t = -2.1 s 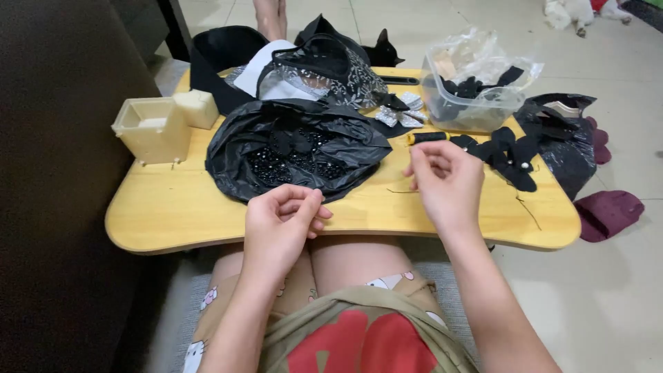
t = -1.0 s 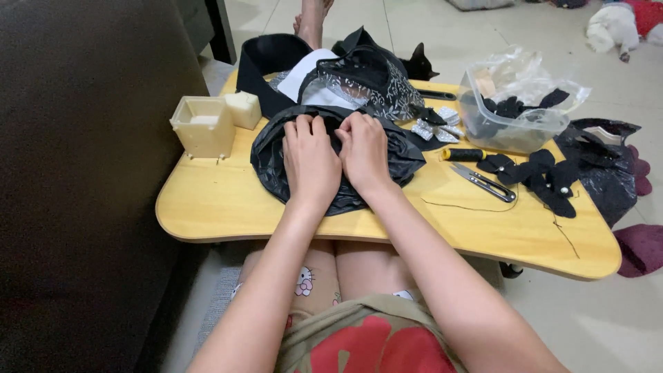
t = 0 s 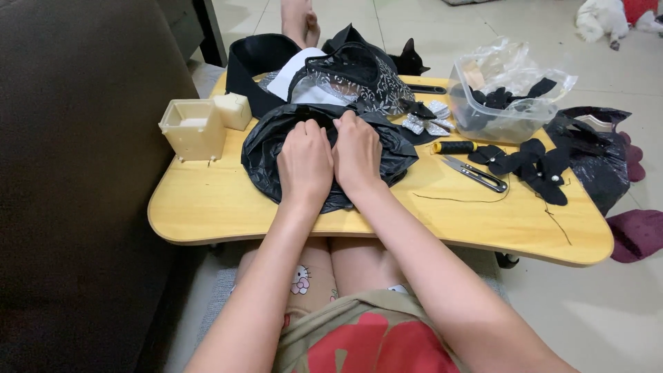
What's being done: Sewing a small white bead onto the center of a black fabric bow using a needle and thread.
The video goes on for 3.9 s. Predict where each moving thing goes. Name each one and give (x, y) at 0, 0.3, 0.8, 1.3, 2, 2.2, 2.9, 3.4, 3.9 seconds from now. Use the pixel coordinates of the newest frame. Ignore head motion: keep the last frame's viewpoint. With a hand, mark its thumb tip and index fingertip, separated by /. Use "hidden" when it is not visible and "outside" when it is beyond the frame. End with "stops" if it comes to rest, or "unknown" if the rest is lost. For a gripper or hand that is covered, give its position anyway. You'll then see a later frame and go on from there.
black fabric bow: (325, 127) (322, 129) (321, 127) (320, 124) (315, 127) (316, 129) (314, 125) (308, 128) (308, 128)
left hand: (321, 129)/(317, 140) (314, 130)/(311, 138) (313, 125)/(314, 128) (312, 134)/(316, 134) (308, 137)/(306, 131) (302, 136)/(305, 132) (313, 135)/(307, 129) (302, 133)/(298, 124) (305, 134)/(301, 127)
right hand: (335, 117)/(340, 130) (328, 111)/(338, 129) (321, 122)/(318, 130) (330, 133)/(333, 136) (322, 140)/(328, 143) (334, 129)/(339, 133) (321, 125)/(327, 134) (314, 134)/(312, 139) (310, 137)/(307, 135)

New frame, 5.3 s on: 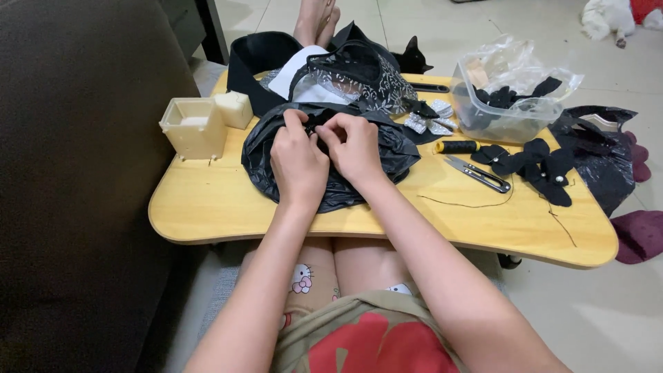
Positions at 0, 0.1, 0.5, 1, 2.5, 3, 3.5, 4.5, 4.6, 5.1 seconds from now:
black fabric bow: (313, 126) (315, 126) (310, 124) (296, 121) (305, 116) (305, 129) (309, 124) (312, 132) (312, 132) (303, 127)
left hand: (312, 138)/(304, 121) (311, 137)/(301, 121) (308, 130)/(299, 118) (297, 117)/(294, 113) (318, 132)/(300, 113) (309, 125)/(312, 125) (302, 122)/(303, 121) (312, 131)/(310, 135) (312, 130)/(310, 134) (296, 120)/(298, 124)
right hand: (323, 130)/(320, 133) (326, 126)/(326, 131) (321, 127)/(318, 135) (308, 124)/(307, 131) (305, 123)/(305, 123) (315, 117)/(312, 126) (313, 127)/(310, 128) (331, 117)/(331, 130) (330, 117)/(331, 129) (343, 117)/(334, 125)

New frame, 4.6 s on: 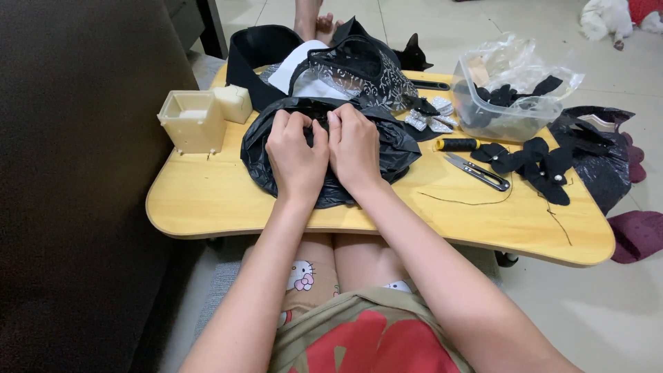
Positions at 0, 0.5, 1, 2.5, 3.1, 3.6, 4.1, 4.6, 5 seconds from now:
metal thread snips with black handle: (478, 172) (478, 172) (478, 172) hidden hidden (334, 137) stops
black fabric bow: (313, 126) (304, 121) (307, 111) (312, 122) (304, 132) (309, 137) stops
left hand: (313, 125)/(311, 129) (297, 113)/(298, 118) (301, 109)/(299, 111) (320, 114)/(312, 113) (305, 127)/(305, 125) (306, 138)/(308, 142) stops
right hand: (331, 112)/(332, 124) (344, 112)/(335, 120) (319, 114)/(314, 125) (452, 142)/(454, 139) (394, 122)/(386, 124) (329, 140)/(329, 134) stops

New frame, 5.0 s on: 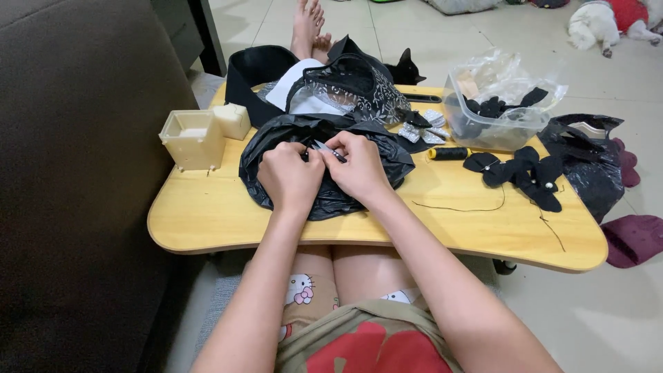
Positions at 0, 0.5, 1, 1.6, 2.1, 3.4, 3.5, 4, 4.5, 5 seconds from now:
metal thread snips with black handle: (329, 150) (326, 149) (319, 150) (332, 138) (339, 132) (343, 136) (344, 140) (326, 143) (318, 144) (317, 141)
black fabric bow: (307, 152) (306, 151) (306, 151) (300, 144) (308, 148) (312, 137) (313, 141) (294, 147) stops
left hand: (305, 152)/(305, 152) (304, 151)/(306, 143) (309, 149)/(308, 142) (296, 142)/(296, 138) (304, 147)/(312, 148) (312, 136)/(306, 134) (315, 138)/(311, 132) (296, 144)/(298, 133) (297, 145)/(298, 135) (303, 147)/(304, 141)
right hand: (324, 155)/(323, 149) (320, 152)/(323, 154) (323, 149)/(322, 161) (330, 137)/(330, 144) (325, 130)/(327, 137) (320, 128)/(320, 130) (321, 129)/(322, 135) (317, 141)/(322, 142) stops

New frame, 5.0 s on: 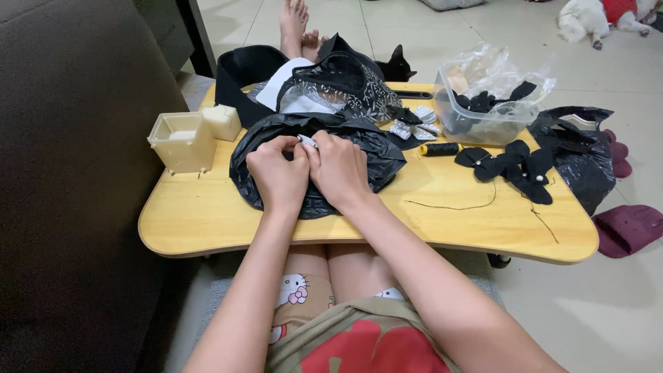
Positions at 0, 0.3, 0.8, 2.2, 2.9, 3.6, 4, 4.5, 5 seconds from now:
metal thread snips with black handle: (310, 142) (309, 141) (328, 133) (417, 172) stops
black fabric bow: (291, 151) (293, 152) (295, 147) (304, 141) (328, 139) (334, 134) (307, 146) (310, 150) (310, 151)
left hand: (296, 148)/(297, 142) (299, 148)/(301, 142) (292, 145)/(296, 136) (292, 131)/(293, 129) (299, 128)/(313, 130) (341, 142)/(346, 135) (302, 133)/(309, 137) (305, 136)/(312, 138) (305, 139)/(313, 138)
right hand: (307, 145)/(316, 146) (307, 142)/(317, 148) (323, 136)/(327, 132) (314, 143)/(310, 141) (344, 118)/(338, 131) (352, 115)/(355, 121) (348, 106)/(361, 113) (321, 133)/(317, 139) (324, 127)/(322, 134)

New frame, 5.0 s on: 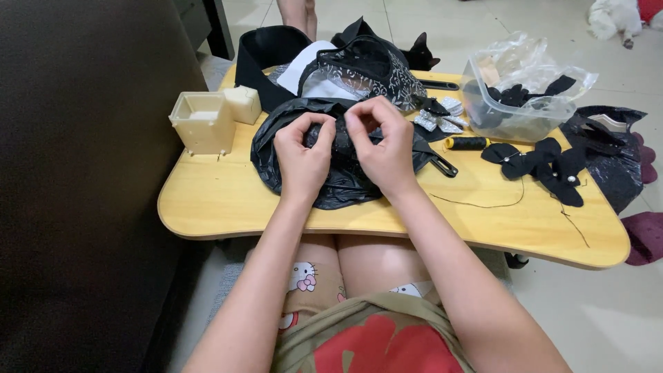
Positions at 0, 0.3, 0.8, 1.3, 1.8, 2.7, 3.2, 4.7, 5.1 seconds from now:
black fabric bow: (331, 137) (322, 128) (330, 133) (320, 129) (321, 131) (319, 131) (319, 132) (318, 132) (311, 129)
left hand: (326, 124)/(335, 124) (319, 115)/(328, 117) (330, 126)/(334, 127) (323, 120)/(327, 123) (319, 118)/(325, 120) (319, 119)/(326, 123) (318, 119)/(324, 122) (317, 118)/(323, 121) (307, 116)/(313, 118)
right hand: (348, 113)/(346, 120) (342, 126)/(343, 127) (349, 122)/(341, 129) (386, 96)/(374, 128) (345, 128)/(337, 135) (365, 120)/(353, 128) (348, 123)/(344, 123) (349, 135)/(339, 143) (351, 126)/(350, 145)

